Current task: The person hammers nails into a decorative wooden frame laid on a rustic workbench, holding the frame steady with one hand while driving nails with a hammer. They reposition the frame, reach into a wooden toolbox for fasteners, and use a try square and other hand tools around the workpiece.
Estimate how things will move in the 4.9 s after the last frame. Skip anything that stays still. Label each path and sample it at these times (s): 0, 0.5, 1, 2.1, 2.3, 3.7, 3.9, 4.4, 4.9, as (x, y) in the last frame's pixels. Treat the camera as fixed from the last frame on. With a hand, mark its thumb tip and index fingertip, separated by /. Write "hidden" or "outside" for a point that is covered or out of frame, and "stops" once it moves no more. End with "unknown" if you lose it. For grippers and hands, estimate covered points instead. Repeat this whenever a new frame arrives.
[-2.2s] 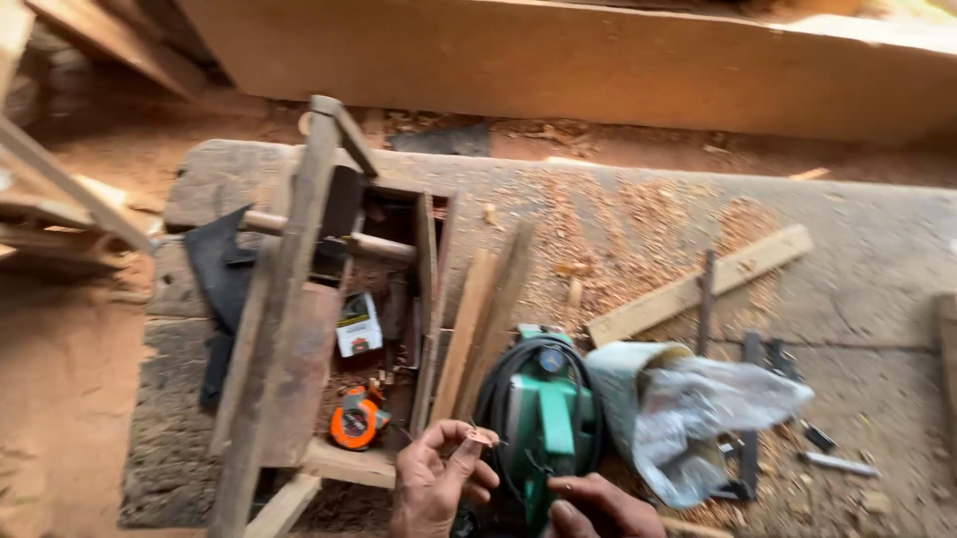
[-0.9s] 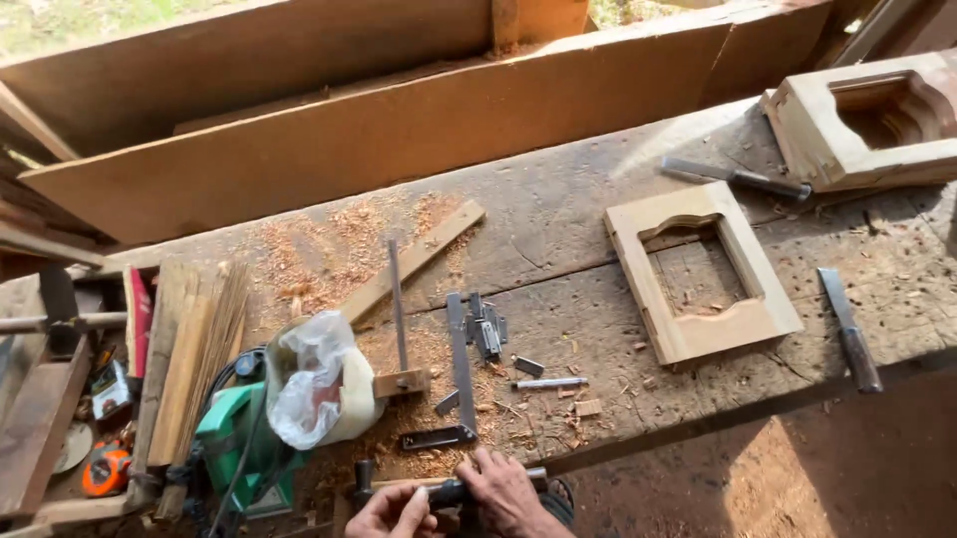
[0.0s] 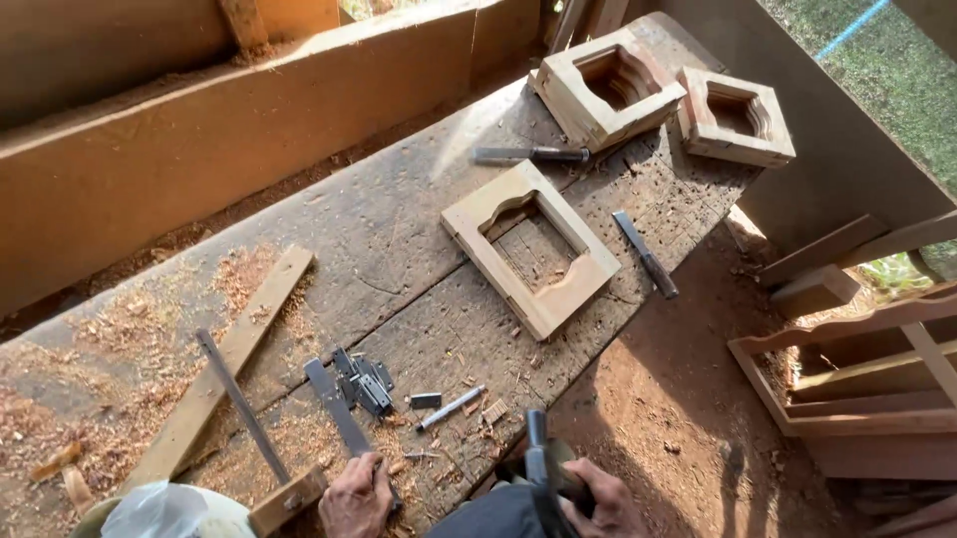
claw hammer with black handle: (541, 478) (514, 445) (522, 433) (503, 371) (498, 356) hidden hidden (220, 321) (298, 277)
long flat wooden strip: (218, 371) (218, 371) (218, 371) (239, 342) (231, 348) (198, 389) (182, 392) (191, 391) (241, 341)
left hand: (382, 465)/(379, 461) (409, 445)/(407, 444) (442, 428)/(438, 419) (256, 359)/(222, 347) (258, 358)/(250, 358) (210, 367)/(211, 359) (195, 370)/(202, 362) (229, 355)/(202, 359) (268, 326)/(242, 313)
right hand: (560, 502)/(564, 485) (529, 467)/(545, 457) (537, 457)/(556, 453) unknown

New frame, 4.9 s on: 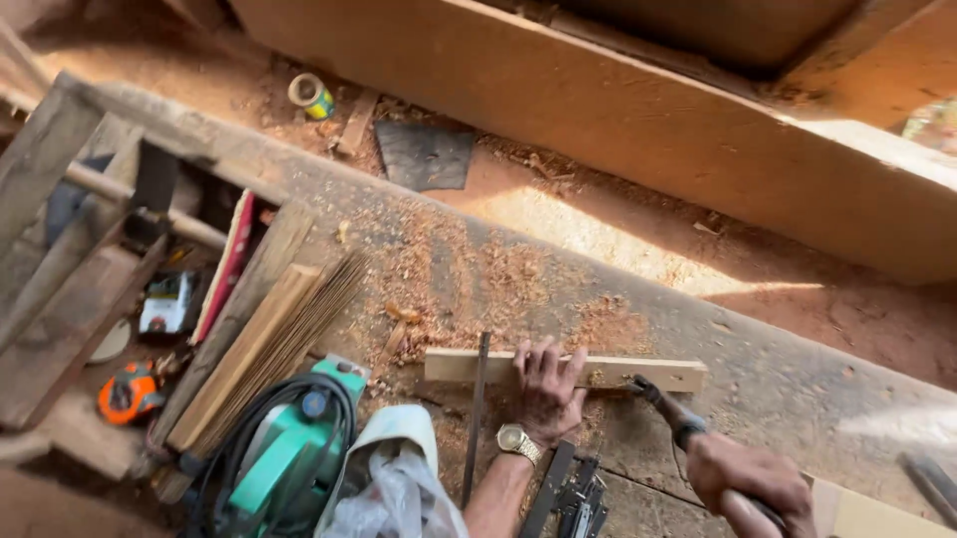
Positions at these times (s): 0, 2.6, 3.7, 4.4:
claw hammer with black handle: (691, 433) outside outside outside
long flat wooden strip: (565, 371) outside outside outside
left hand: (587, 372)/(586, 347) outside outside outside
right hand: (729, 497)/(725, 528) outside outside outside

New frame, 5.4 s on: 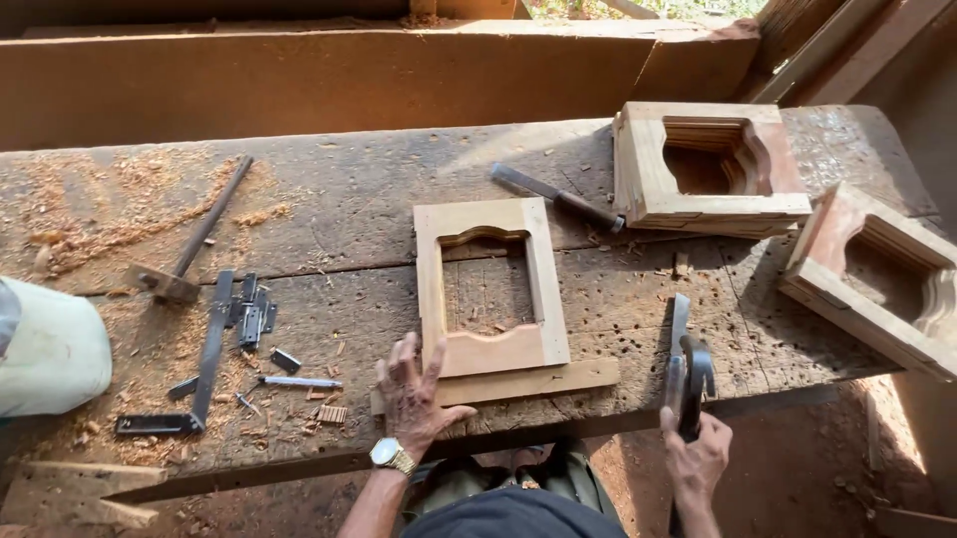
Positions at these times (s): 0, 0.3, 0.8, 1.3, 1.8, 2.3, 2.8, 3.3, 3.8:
claw hammer with black handle: (692, 392) (642, 406) (612, 431) (603, 468) (599, 436) (611, 418) (588, 402) (591, 402) (614, 420)
left hand: (483, 413)/(442, 339) (504, 410)/(486, 326) (510, 394)/(517, 358) (501, 380)/(525, 367) (523, 381)/(529, 356) (509, 372)/(522, 349) (515, 377)/(518, 353) (516, 375)/(520, 352) (505, 376)/(512, 354)
right hand: (664, 414)/(682, 429) (615, 435)/(624, 437) (591, 461)/(594, 479) (588, 505)/(593, 509) (589, 483)/(594, 460) (586, 470)/(615, 434) (575, 456)/(599, 421) (578, 457)/(599, 420) (583, 485)/(611, 452)

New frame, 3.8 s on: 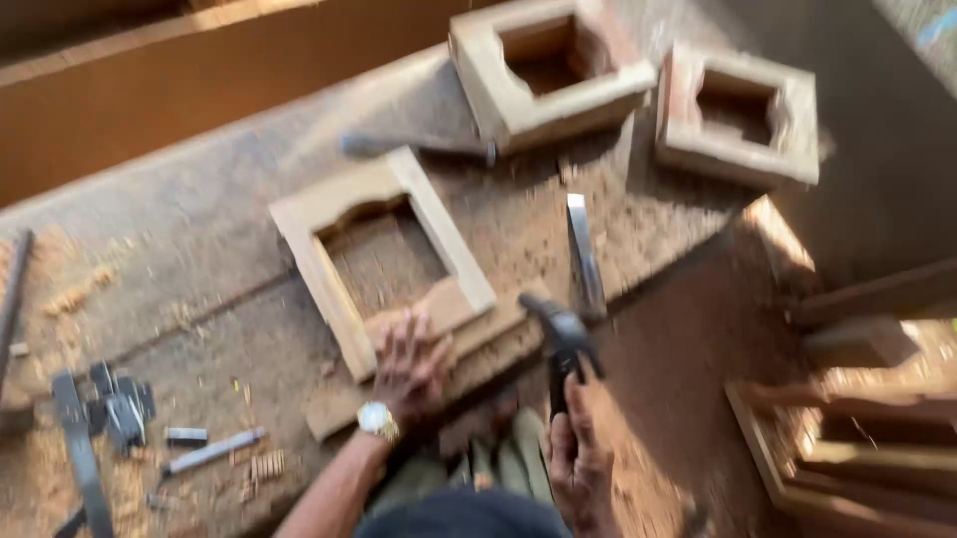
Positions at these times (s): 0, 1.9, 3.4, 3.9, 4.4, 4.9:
claw hammer with black handle: (564, 359) (444, 459) (311, 372) (301, 367) (303, 366) (296, 363)
small metal nail: (165, 502) hidden hidden hidden hidden (240, 358)
left hand: (450, 357)/(448, 333) (147, 492)/(157, 491) (284, 368)/(279, 360) (278, 364)/(274, 358) (269, 363)/(268, 360) (265, 360)/(265, 360)
right hand: (556, 431)/(571, 390) (469, 488)/(466, 445) (333, 403)/(316, 366) (330, 402)/(306, 367) (328, 397)/(307, 360) (320, 392)/(304, 356)

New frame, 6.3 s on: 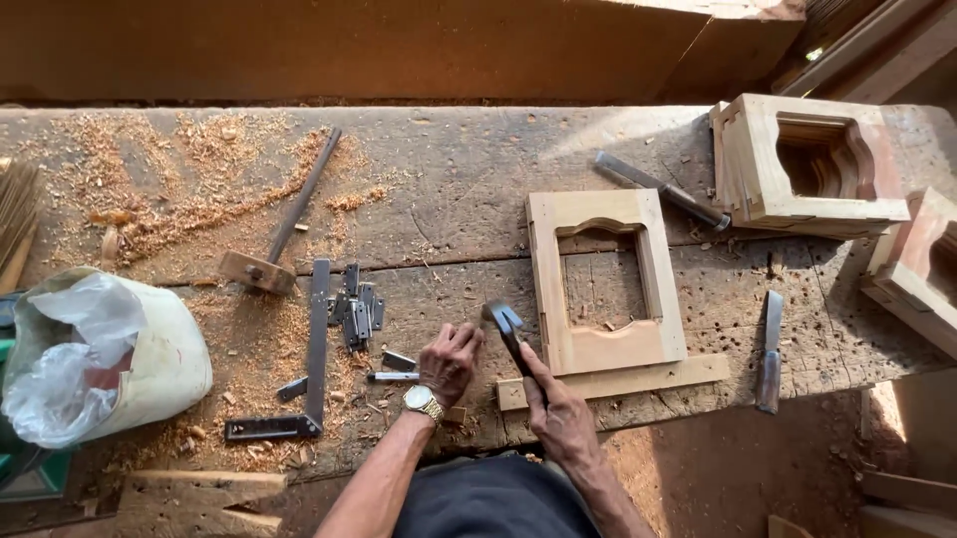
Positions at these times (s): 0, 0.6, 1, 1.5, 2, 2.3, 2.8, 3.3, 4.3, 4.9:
claw hammer with black handle: (514, 350) (529, 356) (520, 361) (581, 402) outside outside (638, 517) (619, 478) (617, 453) (589, 441)
small metal nail: (481, 326) (486, 326) (484, 333) (489, 330) (525, 378) (547, 386) (562, 391) (560, 387) hidden hidden
left hand: (474, 339)/(475, 333) (471, 334)/(474, 330) (474, 338)/(475, 332) (485, 334)/(481, 337) (517, 383)/(524, 377) (548, 395)/(549, 383) (559, 396)/(564, 391) (554, 388)/(556, 387) (531, 407)/(523, 388) (530, 406)/(518, 388)
right hand: (529, 387)/(529, 349) (537, 395)/(541, 355) (530, 397)/(531, 357) (581, 455)/(593, 411) outside outside outside/(652, 520) (628, 523)/(634, 479) (618, 499)/(626, 458) (597, 484)/(607, 452)

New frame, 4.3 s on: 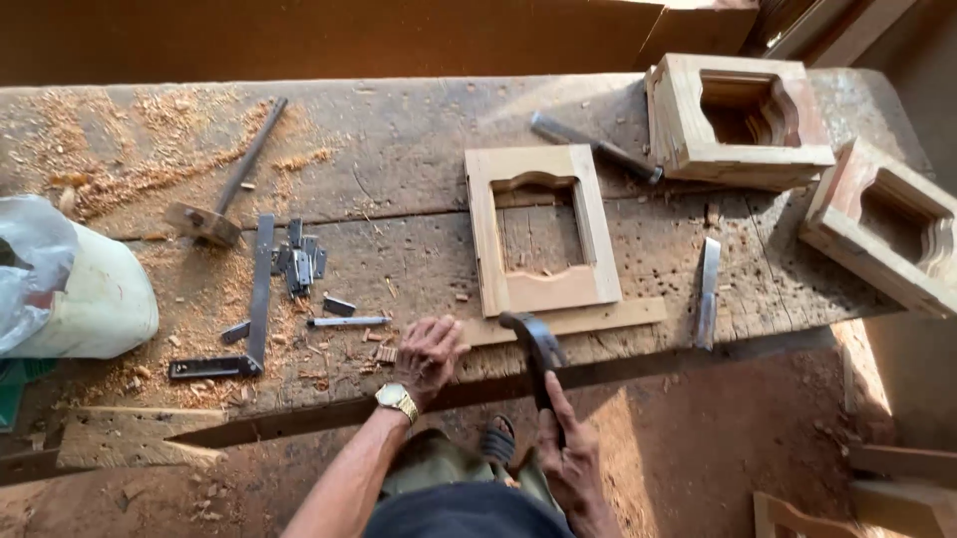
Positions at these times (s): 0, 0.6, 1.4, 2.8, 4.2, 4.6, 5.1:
claw hammer with black handle: (541, 369) (519, 363) (525, 356) (651, 360) (638, 309) stops
left hand: (467, 336)/(458, 318) (467, 337)/(455, 321) (462, 341)/(454, 318) (542, 316)/(532, 273) (338, 367)/(342, 351) (334, 367)/(339, 355) (324, 351)/(318, 344)
right hand: (543, 412)/(549, 372) (528, 404)/(534, 370) (539, 398)/(537, 358) (623, 386)/(636, 387) (608, 307)/(622, 318) stops

